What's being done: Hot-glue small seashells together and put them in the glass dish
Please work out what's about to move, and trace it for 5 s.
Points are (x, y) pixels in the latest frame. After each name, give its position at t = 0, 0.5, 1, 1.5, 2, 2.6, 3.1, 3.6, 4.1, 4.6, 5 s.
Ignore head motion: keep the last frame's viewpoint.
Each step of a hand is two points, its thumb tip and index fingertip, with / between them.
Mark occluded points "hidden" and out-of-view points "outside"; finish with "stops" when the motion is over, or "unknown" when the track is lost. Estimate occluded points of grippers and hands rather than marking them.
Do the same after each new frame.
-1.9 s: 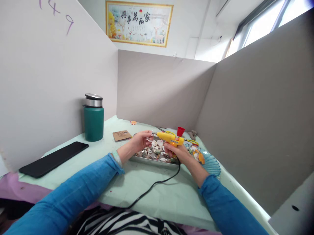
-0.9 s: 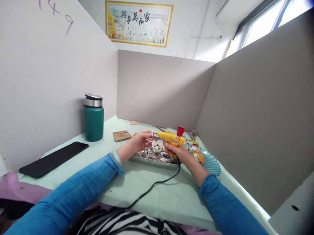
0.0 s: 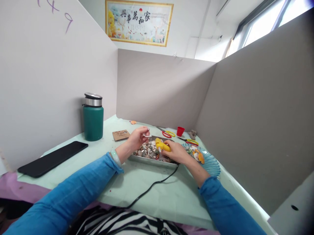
yellow hot glue gun: (162, 146) (160, 153) stops
small white seashell piece: (148, 134) (155, 137) (161, 142) (161, 142) (164, 140) (159, 141) (158, 143) stops
left hand: (150, 130)/(146, 132) (156, 135)/(155, 138) (161, 141)/(158, 146) (160, 139)/(159, 145) (158, 144)/(159, 139) (159, 141)/(157, 139) (158, 141)/(158, 140) (159, 142)/(157, 140) (160, 142)/(157, 141) (159, 142)/(158, 140) (160, 144)/(158, 144)
right hand: (162, 151)/(163, 145) (164, 141)/(162, 141) (162, 141)/(162, 141) (164, 140)/(164, 142) (166, 139)/(167, 141) (167, 139)/(167, 140) (162, 142)/(163, 143) stops

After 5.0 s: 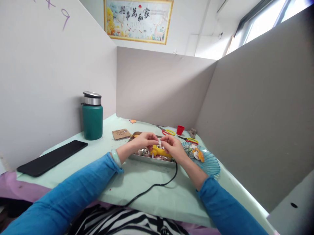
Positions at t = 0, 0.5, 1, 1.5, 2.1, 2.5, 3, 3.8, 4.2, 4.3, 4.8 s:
right hand: (162, 142)/(161, 141) (161, 158)/(158, 158) (165, 154)/(167, 158) (164, 140)/(164, 145) (162, 141)/(162, 141) (159, 141)/(162, 141) (163, 140)/(160, 139) (163, 141)/(162, 142) stops

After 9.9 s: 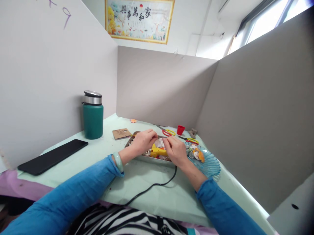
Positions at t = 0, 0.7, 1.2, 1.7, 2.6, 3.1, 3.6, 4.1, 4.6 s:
left hand: (156, 137)/(157, 139) (157, 138)/(157, 136) (158, 137)/(158, 136) (160, 136)/(158, 136) (161, 142)/(160, 141) (162, 141)/(160, 140) (160, 138)/(159, 139) stops

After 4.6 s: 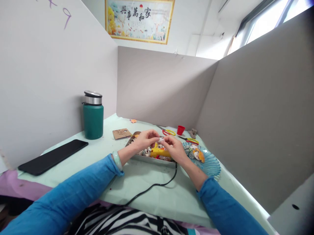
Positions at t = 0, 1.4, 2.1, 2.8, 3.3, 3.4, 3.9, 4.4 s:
left hand: (161, 139)/(158, 139) (160, 140)/(158, 142) (160, 141)/(158, 143) (159, 141)/(156, 143) (160, 142)/(157, 144) (160, 142)/(157, 144) (154, 156)/(157, 158) (158, 143)/(157, 143)

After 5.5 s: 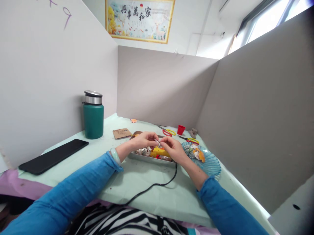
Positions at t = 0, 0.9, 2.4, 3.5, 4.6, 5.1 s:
left hand: (160, 144)/(159, 142) (160, 143)/(159, 141) (161, 143)/(159, 141) (161, 142)/(160, 141) (161, 141)/(163, 136) (162, 142)/(165, 134)

